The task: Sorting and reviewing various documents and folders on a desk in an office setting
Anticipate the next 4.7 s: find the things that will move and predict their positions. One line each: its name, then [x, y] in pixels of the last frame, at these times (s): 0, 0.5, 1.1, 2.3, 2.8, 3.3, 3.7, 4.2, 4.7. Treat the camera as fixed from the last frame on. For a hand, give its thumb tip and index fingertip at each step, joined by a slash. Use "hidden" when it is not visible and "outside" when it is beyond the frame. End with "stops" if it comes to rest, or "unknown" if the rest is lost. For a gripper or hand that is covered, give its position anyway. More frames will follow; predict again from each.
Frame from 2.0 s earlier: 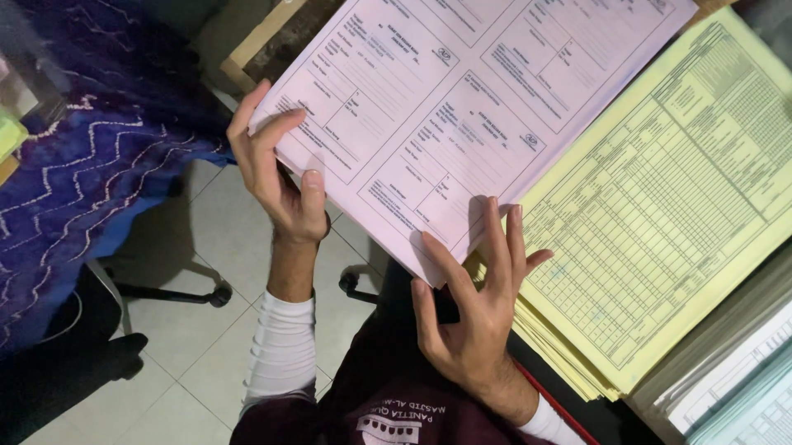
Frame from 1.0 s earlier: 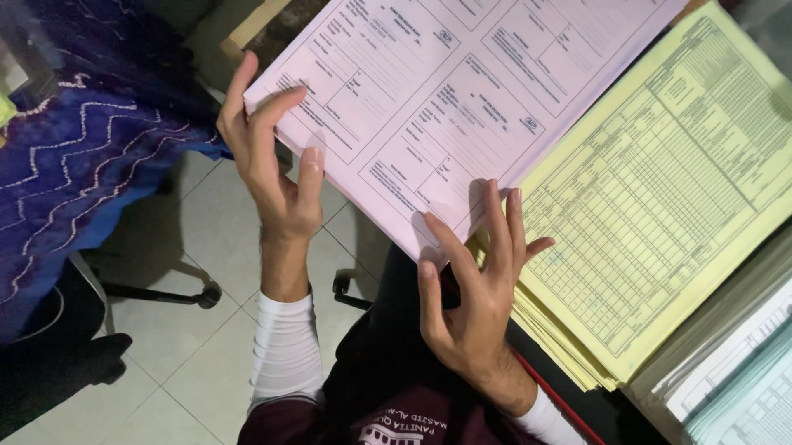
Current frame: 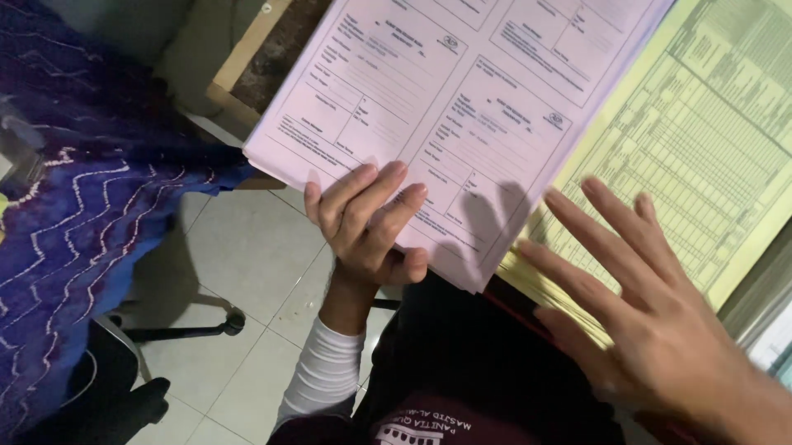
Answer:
yellow four-panel form sheet: hidden hidden outside outside outside outside outside outside [751, 212]
left hand: [420, 258]/[422, 195] [469, 250]/[439, 202] outside outside outside outside outside [643, 320]/[712, 329] [595, 285]/[643, 254]
right hand: [537, 317]/[526, 244] [611, 237]/[612, 159] outside outside outside outside outside outside [741, 328]/[737, 310]

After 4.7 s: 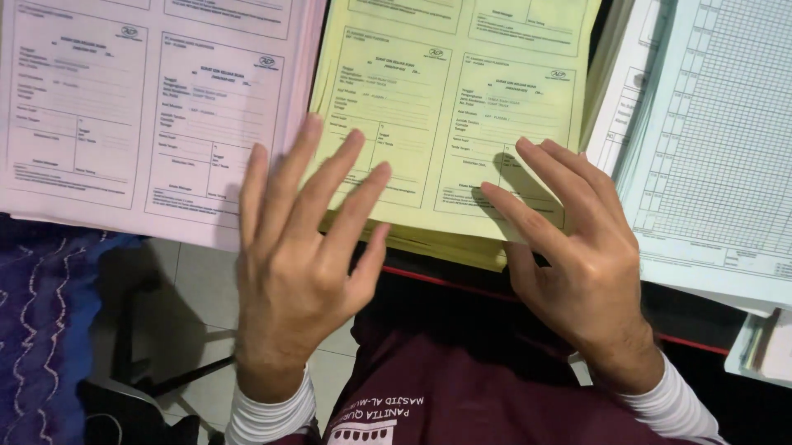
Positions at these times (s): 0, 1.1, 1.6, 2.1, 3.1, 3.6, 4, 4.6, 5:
yellow four-panel form sheet: [455, 87] [443, 79] [433, 76] [442, 71] [446, 41] [443, 81] stops
left hand: [378, 213]/[381, 170] [441, 204]/[433, 129] [441, 204]/[430, 141] [439, 205]/[433, 125] [436, 205]/[433, 136] [467, 170]/[438, 138] [659, 265]/[706, 212] [748, 289]/[765, 251] [779, 372]/outside
right hand: [521, 204]/[489, 190] [523, 291]/[489, 198] [423, 113]/[418, 6] [454, 195]/outside [445, 213]/[412, 87] [563, 300]/[545, 201] [775, 292]/outside [764, 351]/outside outside

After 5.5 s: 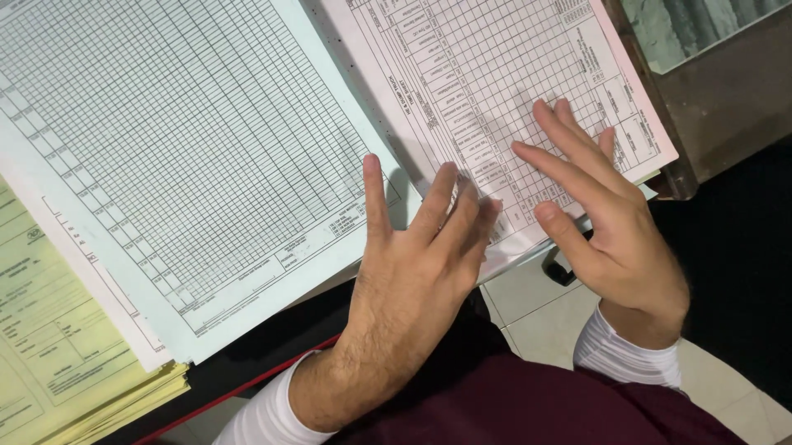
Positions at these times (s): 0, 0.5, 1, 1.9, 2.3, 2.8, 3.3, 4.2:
white NIP time sheet: [501, 99] [512, 99] [410, 221] [11, 377] [22, 358] [39, 340] [51, 316] [103, 321]
stack of light blue grid sheets: [179, 142] [179, 142] [179, 142] [179, 142] [179, 142] [258, 176] [276, 170] [440, 181]
left hand: [470, 229]/[487, 197] [537, 223]/[537, 217] [384, 381]/[400, 345] outside outside outside outside [62, 437]/outside
right hand: [537, 203]/[518, 149] [553, 246]/[555, 180] [526, 256]/[510, 225] [310, 268]/[268, 239] [253, 322]/[223, 281] [248, 268]/[229, 247] [264, 240]/[240, 234] [502, 226]/[511, 210]

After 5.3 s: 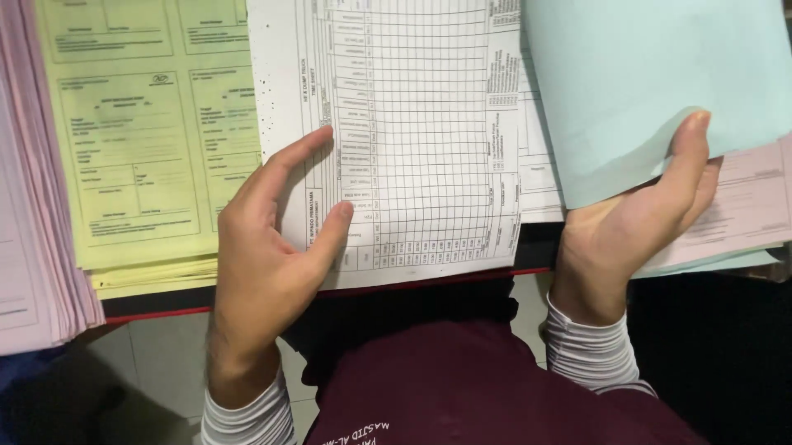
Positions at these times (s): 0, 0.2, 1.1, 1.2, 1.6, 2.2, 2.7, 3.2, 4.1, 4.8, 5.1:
white NIP time sheet: [386, 130] [391, 112] [442, 86] [443, 80] [440, 80] [411, 86] [354, 125] stops
stack of light blue grid sheets: [656, 87] [667, 72] [700, 74] [702, 69] [690, 67] [549, 61] [496, 68] [501, 80] [583, 90] stops
pink form sheet with long ruled sections: [742, 210] [742, 210] [742, 210] [742, 210] [742, 210] [742, 210] [742, 210] [742, 210] [742, 210] outside outside
left hand: [350, 204]/[327, 134] [351, 186]/[321, 98] [443, 161]/[394, 67] [444, 157]/[396, 63] [444, 147]/[400, 56] [416, 144]/[391, 72] [422, 131]/[347, 44] [411, 150]/[356, 34] [601, 247]/[649, 188] [638, 208]/[686, 189] [747, 194]/[724, 223]
right hand: [702, 122]/[718, 117] [726, 112]/[753, 130] [787, 140]/outside [787, 138]/outside [773, 152]/outside [553, 155]/[613, 161] [429, 234]/[437, 173] [609, 138]/[646, 83] [623, 236]/[664, 169] [731, 238]/[745, 193] [745, 241]/[746, 222]

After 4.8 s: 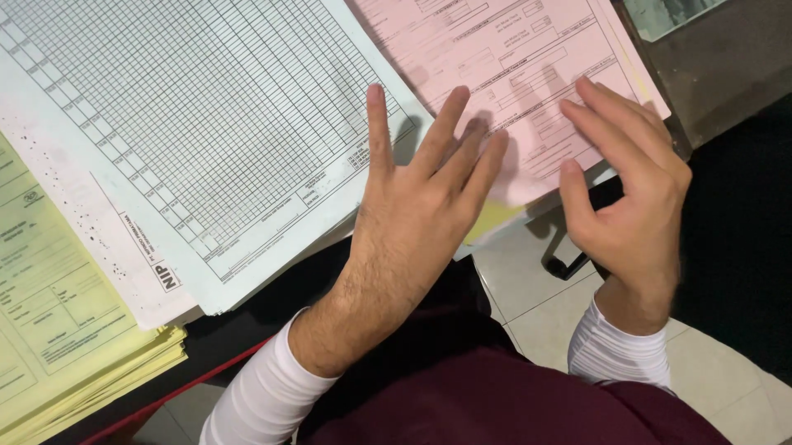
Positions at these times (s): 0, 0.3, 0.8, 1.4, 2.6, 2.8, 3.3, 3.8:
pink form sheet with long ruled sections: [507, 68] [538, 70] [567, 82] [79, 363] outside outside outside outside
left hand: [472, 169]/[497, 134] [521, 131]/[525, 166] [575, 144]/[583, 171] [71, 435]/[34, 417] outside outside outside outside
right hand: [574, 162]/[564, 109] [608, 150]/[593, 133] [666, 156]/[666, 179] [459, 259]/[444, 214] outside outside outside outside

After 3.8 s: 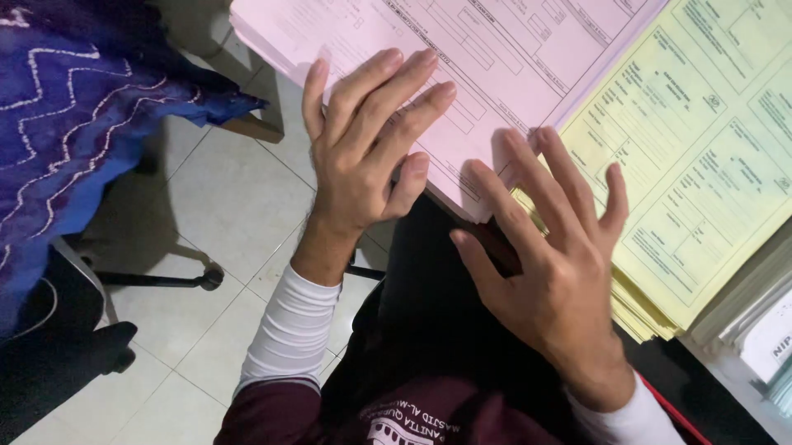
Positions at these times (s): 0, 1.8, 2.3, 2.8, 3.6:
pink form sheet with long ruled sections: [464, 62] [439, 9] [464, 49] [465, 74] [565, 81]
left hand: [423, 155]/[453, 89] [448, 131]/[430, 89] [506, 137]/outside [491, 142]/outside unknown

